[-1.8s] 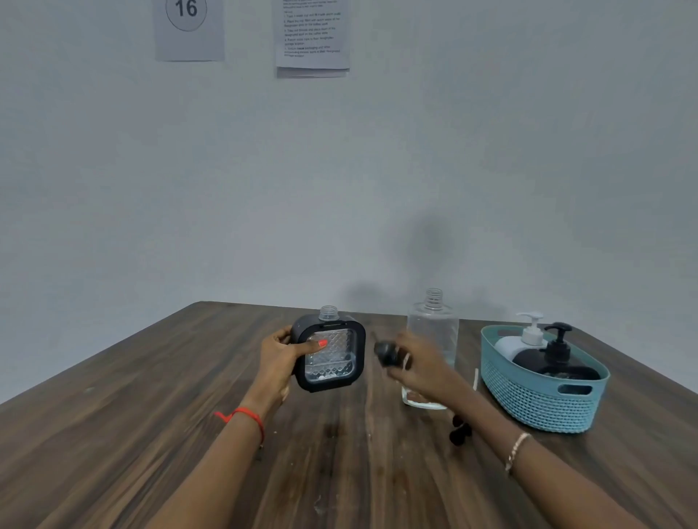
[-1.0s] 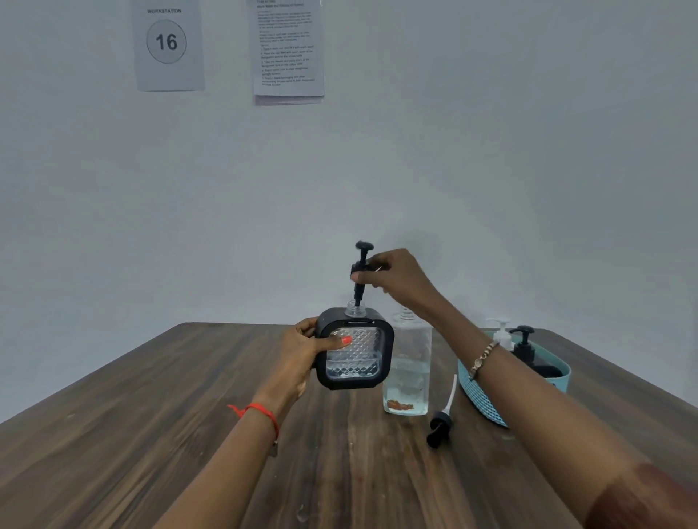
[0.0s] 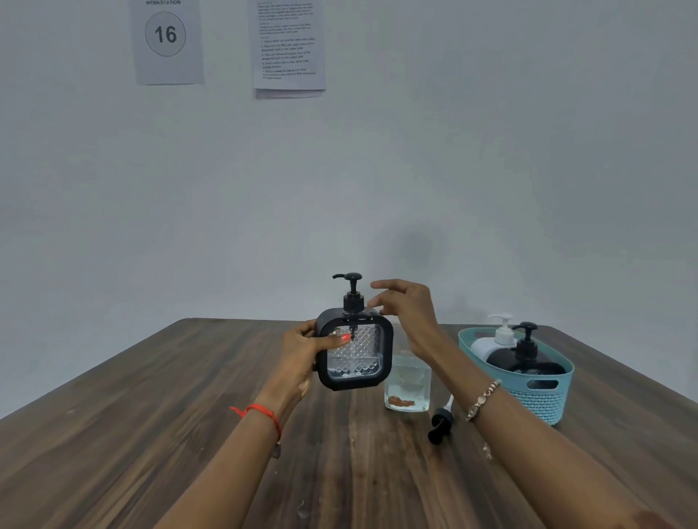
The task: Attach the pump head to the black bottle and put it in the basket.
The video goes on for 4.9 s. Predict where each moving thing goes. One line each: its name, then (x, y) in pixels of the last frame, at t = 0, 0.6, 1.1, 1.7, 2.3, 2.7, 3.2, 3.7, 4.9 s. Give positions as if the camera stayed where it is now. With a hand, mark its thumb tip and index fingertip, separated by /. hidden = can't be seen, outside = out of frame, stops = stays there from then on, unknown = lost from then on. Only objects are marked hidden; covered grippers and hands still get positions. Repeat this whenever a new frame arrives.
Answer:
black-framed square bottle: (353, 349) (357, 355) (362, 354) (359, 358) (356, 359) (374, 362) (447, 332) (499, 276) (491, 333)
black pump head with short tube: (353, 298) (359, 303) (363, 302) (361, 305) (360, 306) (374, 307) (450, 279) (502, 235) (499, 309)
left hand: (348, 342)/(338, 324) (352, 349)/(342, 329) (357, 347)/(347, 328) (354, 351)/(343, 331) (354, 356)/(341, 333) (369, 356)/(358, 336) (444, 320)/(428, 301) (483, 275)/(482, 256) (493, 332)/(484, 339)
right hand: (377, 303)/(370, 289) (356, 298)/(363, 307) (348, 310)/(352, 305) (345, 318)/(349, 306) (344, 317)/(350, 308) (359, 319)/(364, 308) (455, 311)/(461, 286) (507, 263)/(513, 245) (512, 330)/(518, 335)

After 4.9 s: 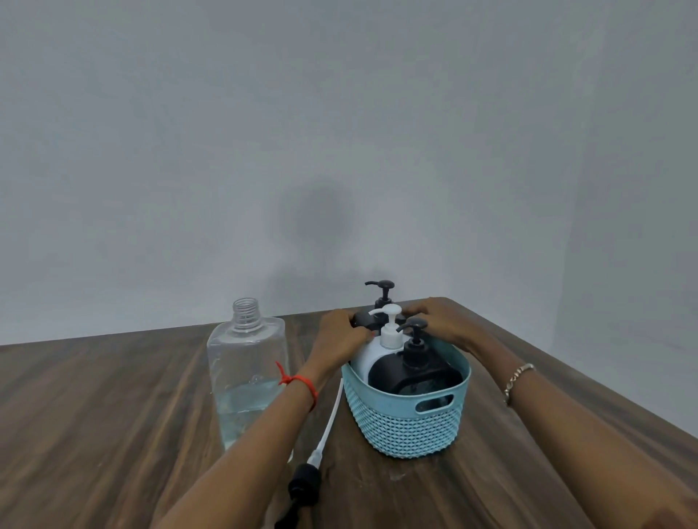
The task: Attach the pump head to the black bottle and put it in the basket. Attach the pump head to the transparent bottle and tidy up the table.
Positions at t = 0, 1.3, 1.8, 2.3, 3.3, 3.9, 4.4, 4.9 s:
black-framed square bottle: (375, 332) (355, 341) stops
black pump head with short tube: (384, 298) (372, 319) stops
black pump head with long tube: (304, 484) (304, 484) (291, 419) (331, 112) (261, 196) (319, 96) (261, 196) (246, 297)
tall transparent bottle: (250, 376) (250, 376) (250, 376) (255, 393) stops
left hand: (376, 332)/(368, 339) (278, 338)/(290, 339) (256, 388)/(201, 334) (274, 383)/(242, 335) (272, 378)/(237, 337) (271, 380)/(239, 338) (272, 380)/(239, 337) (270, 376)/(245, 339)
right hand: (401, 323)/(409, 326) (326, 381)/(315, 388) (297, 436)/(269, 423) (309, 117)/(308, 126) (244, 204)/(248, 202) (296, 90)/(297, 99) (239, 201)/(248, 201) (214, 312)/(249, 312)

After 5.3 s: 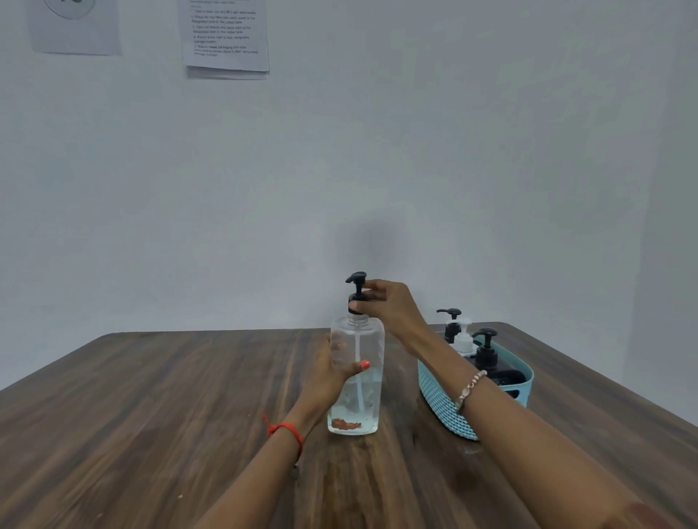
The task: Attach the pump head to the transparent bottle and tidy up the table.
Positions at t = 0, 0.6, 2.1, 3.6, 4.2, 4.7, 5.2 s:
black pump head with long tube: (358, 301) (343, 295) (312, 310) (311, 313) (312, 312) (319, 296) (391, 241)
tall transparent bottle: (356, 374) (343, 378) (315, 388) (315, 388) (313, 389) (322, 369) (391, 289)
left hand: (371, 358)/(352, 333) (358, 360)/(336, 333) (327, 375)/(308, 348) (326, 376)/(311, 346) (323, 378)/(312, 343) (321, 353)/(323, 332) (391, 278)/(378, 264)
right hand: (349, 308)/(354, 288) (321, 302)/(332, 304) (299, 322)/(305, 308) (317, 288)/(302, 293) (318, 304)/(325, 312) (325, 328)/(323, 335) (410, 284)/(407, 263)

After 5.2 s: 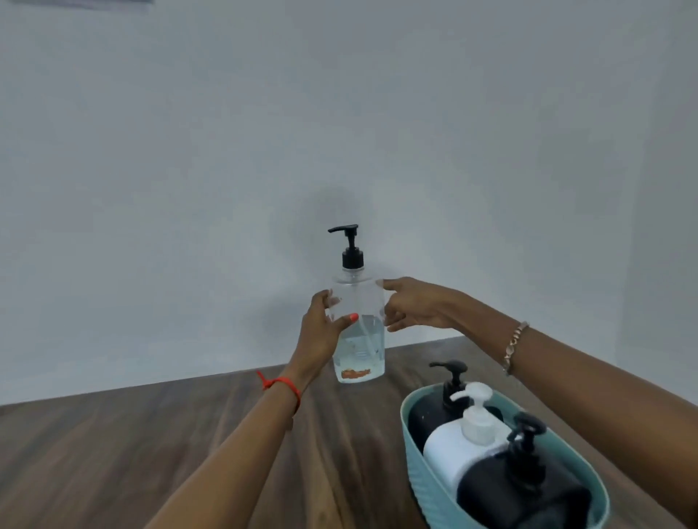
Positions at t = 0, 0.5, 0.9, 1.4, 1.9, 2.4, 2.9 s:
black-framed square bottle: (440, 414) (440, 414) (440, 414) (440, 414) (449, 439) (285, 467) (154, 507)
black pump head with short tube: (455, 385) (455, 385) (455, 385) (455, 385) (473, 401) (309, 424) (177, 461)
black pump head with long tube: (352, 255) (387, 275) (385, 282) (388, 289) stops
tall transparent bottle: (357, 327) (390, 325) (387, 331) (388, 342) stops
teal woven plastic basket: (498, 485) (498, 485) (498, 485) (498, 485) (478, 479) (332, 505) outside
left hand: (356, 311)/(336, 288) (390, 321)/(373, 307) (399, 325)/(379, 314) (403, 370)/(388, 366) (493, 505)/(497, 491) outside outside
right hand: (385, 319)/(378, 283) (411, 321)/(395, 293) (403, 342)/(399, 309) (480, 381)/(469, 395) (576, 479)/(552, 481) (416, 508)/(399, 497) outside

